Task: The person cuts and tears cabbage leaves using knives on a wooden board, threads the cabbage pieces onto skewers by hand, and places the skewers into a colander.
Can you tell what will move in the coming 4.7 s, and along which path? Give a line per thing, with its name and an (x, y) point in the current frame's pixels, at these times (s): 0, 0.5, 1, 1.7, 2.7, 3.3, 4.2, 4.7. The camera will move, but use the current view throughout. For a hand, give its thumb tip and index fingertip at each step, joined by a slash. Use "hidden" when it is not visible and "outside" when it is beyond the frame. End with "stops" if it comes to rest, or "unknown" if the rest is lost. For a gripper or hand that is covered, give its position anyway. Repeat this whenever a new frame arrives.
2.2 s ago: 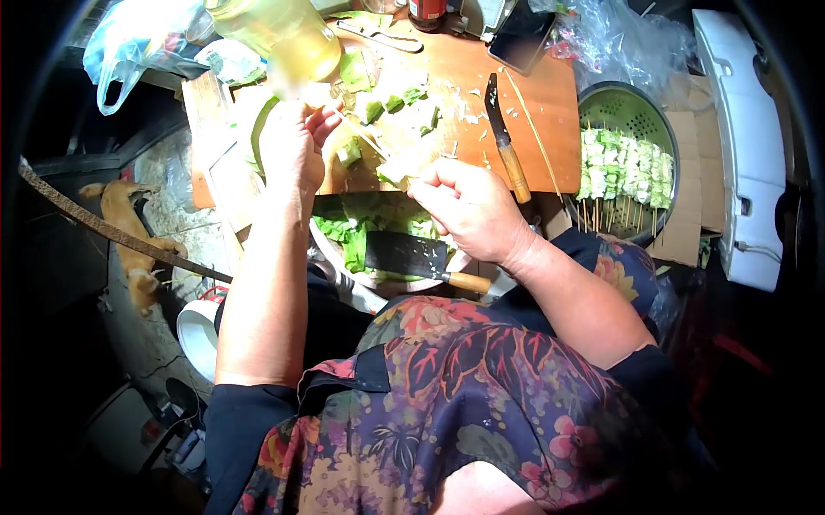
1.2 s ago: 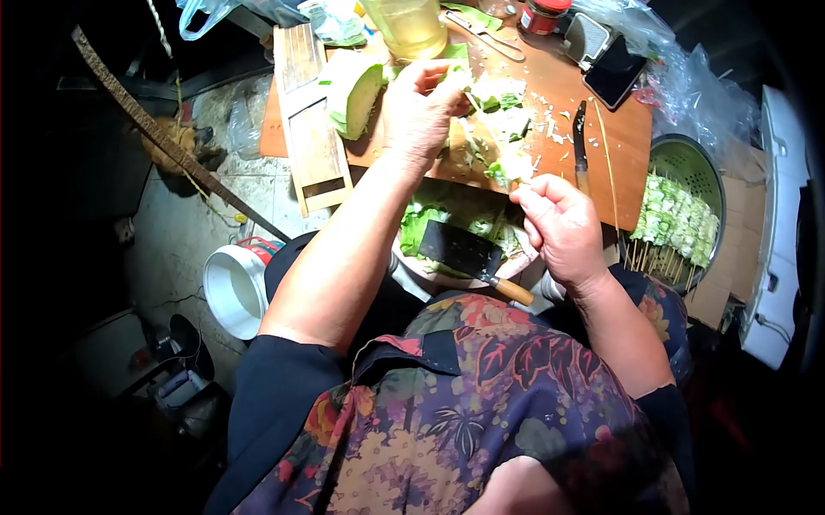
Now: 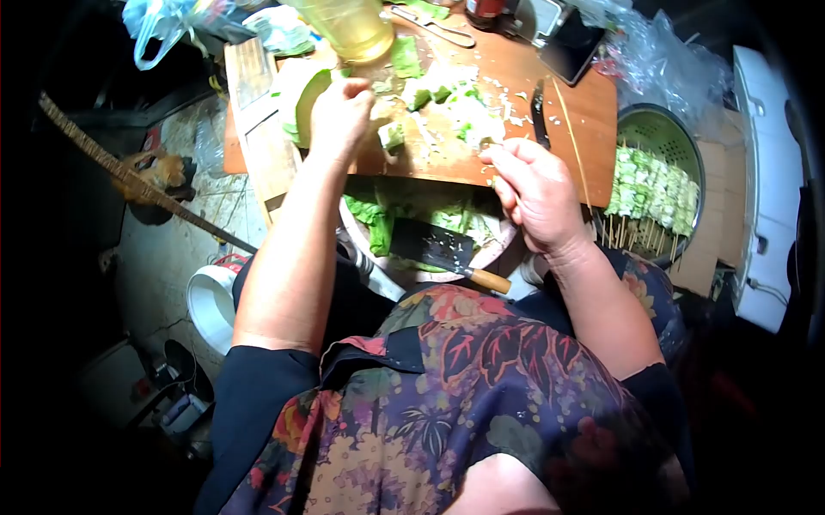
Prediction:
bamboo skewer with cabbage pieces: (474, 124) (475, 133) (441, 152) (437, 145) (462, 134) (489, 116) (441, 127) (447, 130)
cut cabbage piece: (391, 135) (398, 133) (419, 133) (389, 81) (449, 105) hidden hidden hidden
cut cabbage piece: (416, 95) (416, 95) (416, 95) (416, 95) hidden (422, 100) (385, 62) (399, 62)
left hand: (366, 96)/(366, 85) (397, 141)/(390, 126) (407, 123)/(393, 115) (381, 86)/(377, 80) (414, 108)/(422, 89) (415, 86)/(405, 85) (382, 68)/(378, 63) (395, 71)/(383, 56)
right hand: (497, 153)/(484, 160) (497, 159)/(485, 170) (472, 185)/(466, 195) (472, 189)/(464, 197) (485, 167)/(475, 177) (514, 149)/(499, 154) (477, 173)/(466, 183) (478, 179)/(468, 187)

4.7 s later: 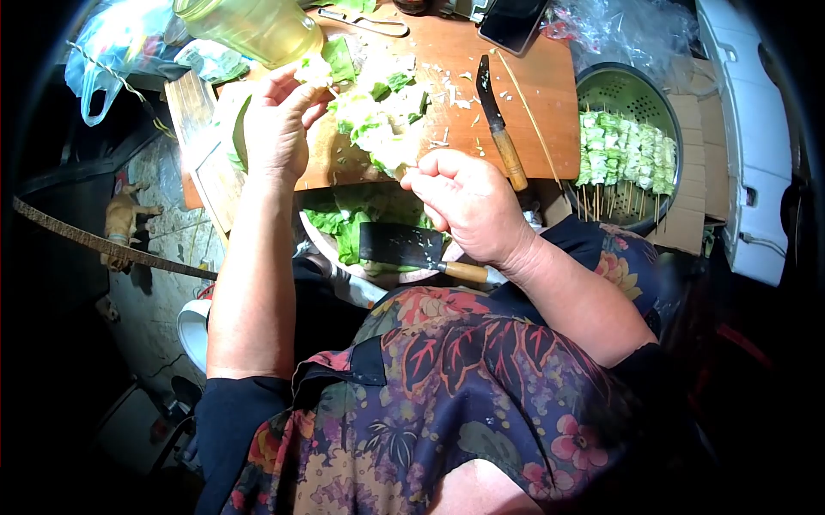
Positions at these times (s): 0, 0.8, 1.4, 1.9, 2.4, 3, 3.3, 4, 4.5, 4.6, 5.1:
bamboo skewer with cabbage pieces: (371, 134) (368, 127) (360, 140) (412, 96) (410, 91) (408, 86) (365, 115) (357, 118) (358, 124) (358, 124) (378, 116)
cut cabbage piece: (313, 72) (344, 88) hidden hidden hidden hidden hidden hidden hidden hidden hidden
cut cabbage piece: hidden hidden hidden hidden (373, 86) (344, 94) (314, 80) (305, 71) (309, 73) (310, 73) (343, 82)
left hand: (314, 81)/(302, 67) (323, 86)/(322, 70) (337, 99)/(334, 94) (340, 64)/(347, 64) (370, 80)/(359, 69) (339, 75)/(340, 79) (304, 78)/(304, 77) (306, 79)/(304, 62) (312, 76)/(298, 65) (314, 74)/(298, 64) (324, 82)/(325, 68)
right hand: (412, 181)/(406, 190) (408, 172)/(402, 181) (396, 186)/(391, 199) (429, 140)/(412, 154) unknown

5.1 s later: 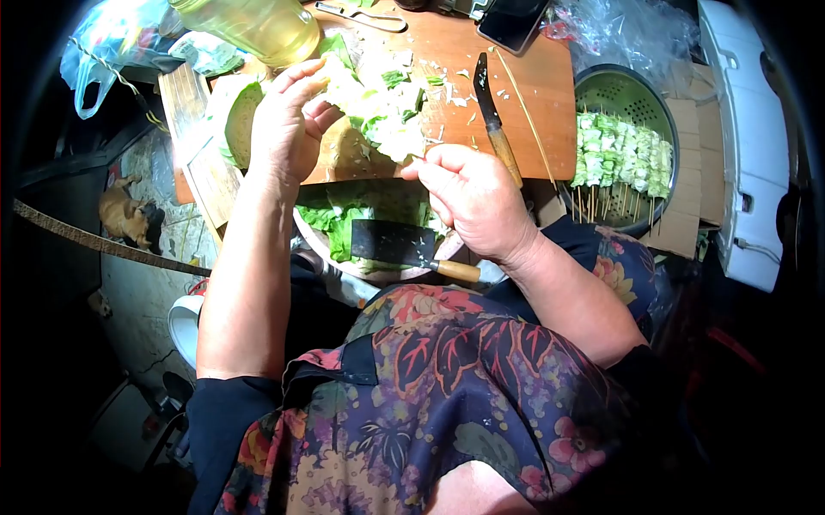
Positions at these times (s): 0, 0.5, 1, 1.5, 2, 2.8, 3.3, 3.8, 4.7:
bamboo skewer with cabbage pieces: (375, 116) (348, 131) (360, 137) (328, 154) (607, 109) (643, 163) (645, 151) stops
left hand: (318, 77)/(320, 62) (319, 70)/(319, 70) (329, 81)/(329, 80) (323, 73)/(288, 56) (314, 77)/(310, 55) (380, 83)/(386, 74) (386, 89)/(392, 75) (394, 96)/(398, 79) (383, 112)/(387, 93)
right hand: (421, 168)/(408, 182) (390, 186)/(389, 203) (395, 184)/(393, 202) (381, 209)/(375, 204) (567, 194)/(552, 170) (615, 198)/(611, 193) (613, 161)/(615, 155) (515, 20)/(538, 22) (502, 9)/(554, 18)

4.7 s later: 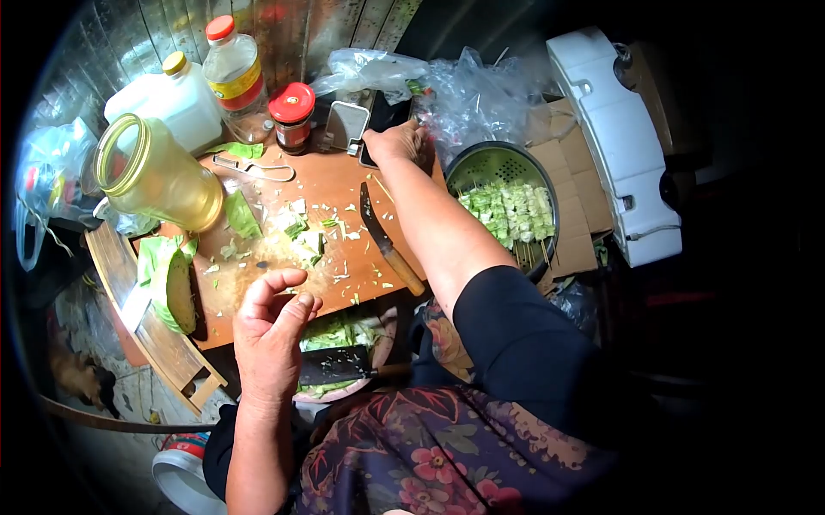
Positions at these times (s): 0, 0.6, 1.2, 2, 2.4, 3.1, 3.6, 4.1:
black smartphone: (384, 126) (399, 129) (402, 134) (402, 141) stops
left hand: (304, 296)/(301, 276) (311, 295)/(307, 277) (315, 295)/(313, 278) (314, 297)/(313, 279) (315, 275)/(309, 270) (298, 248)/(293, 243) (308, 249)/(303, 242) (310, 244)/(306, 236)
right hand: (370, 134)/(416, 125) (383, 144)/(422, 122) (388, 149)/(421, 123) (405, 154)/(413, 149) (376, 328)/(359, 302) (385, 295)/(384, 284) (376, 370)/(371, 363) (378, 373)/(373, 366)

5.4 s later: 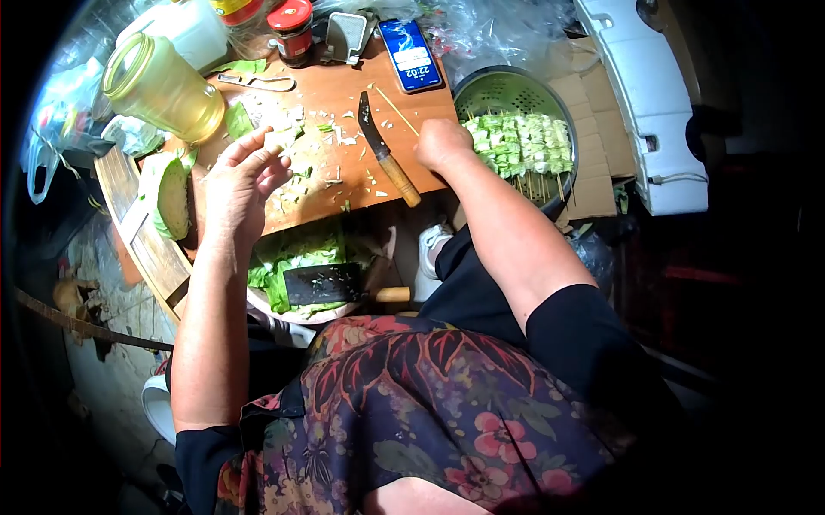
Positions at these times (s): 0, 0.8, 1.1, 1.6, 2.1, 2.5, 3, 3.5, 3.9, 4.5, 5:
thin bamboo skewer: (412, 129) (256, 181) (259, 178) (277, 173) (282, 152) (313, 98) (317, 104) (312, 107) (296, 134) (249, 169) (257, 157)
cut cabbage piece: (275, 142) (214, 145) (217, 142) (247, 147) (284, 145) (325, 110) (333, 105) (325, 113) (309, 144) (275, 183) (277, 177)
cut cabbage piece: hidden hidden hidden hidden hidden (290, 131) (287, 130) (288, 125) (252, 99) (179, 137) (232, 143)
left hand: (270, 145)/(269, 132) (208, 155)/(204, 143) (212, 151)/(209, 139) (237, 152)/(232, 134) (276, 156)/(268, 144) (244, 121)/(243, 111) (281, 130)/(278, 122) (297, 132)/(288, 131) (234, 107)/(237, 106) (183, 136)/(182, 125) (221, 144)/(225, 124)
right hand: (429, 143)/(429, 142) (312, 204)/(314, 198) (309, 204)/(312, 203) (301, 196)/(309, 206) (302, 174)/(311, 192) (334, 124)/(329, 134) (344, 116)/(339, 131) (343, 122)/(339, 137) (326, 156)/(328, 168) (299, 193)/(305, 206) (298, 181)/(303, 193)

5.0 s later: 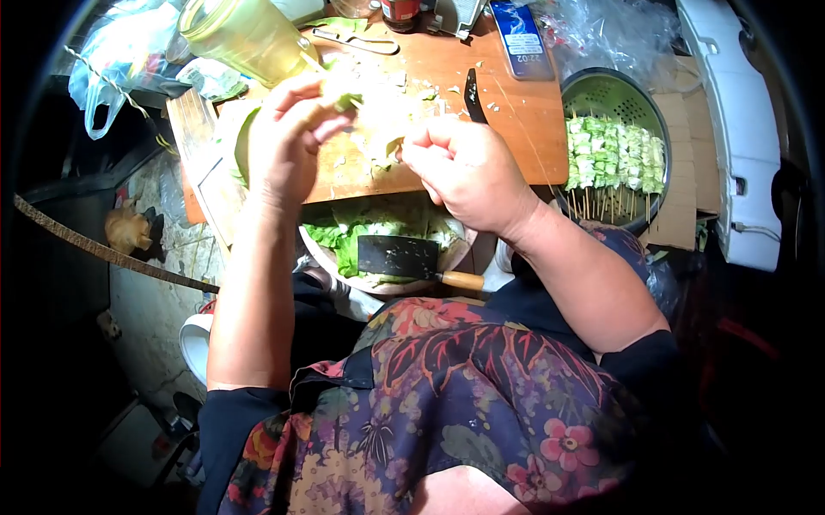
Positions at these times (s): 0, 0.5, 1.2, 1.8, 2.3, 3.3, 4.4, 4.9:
thin bamboo skewer: (363, 118) (410, 97) (494, 80) stops
cleaver with wooden handle: (410, 260) (410, 260) (410, 260) (410, 260) (406, 258) (428, 240) (382, 194) (366, 165)
cabbage wedge: (240, 139) (240, 139) (240, 139) (240, 139) (261, 139) (349, 156) stops
cut cabbage piece: (384, 144) (421, 108) (498, 84) stops
left hand: (322, 98)/(327, 77) (329, 100)/(336, 81) (258, 118)/(261, 89) (213, 149)/(196, 143) (249, 149)/(233, 155) (325, 162)/(323, 154) (323, 160)/(327, 150) (319, 155)/(330, 152)
right hand: (409, 153)/(412, 167) (434, 122)/(437, 132) (425, 137)/(435, 99) (338, 186)/(333, 142) (425, 263)/(428, 248) (459, 328)/(456, 288) (401, 281)/(399, 244) (379, 225)/(389, 209)

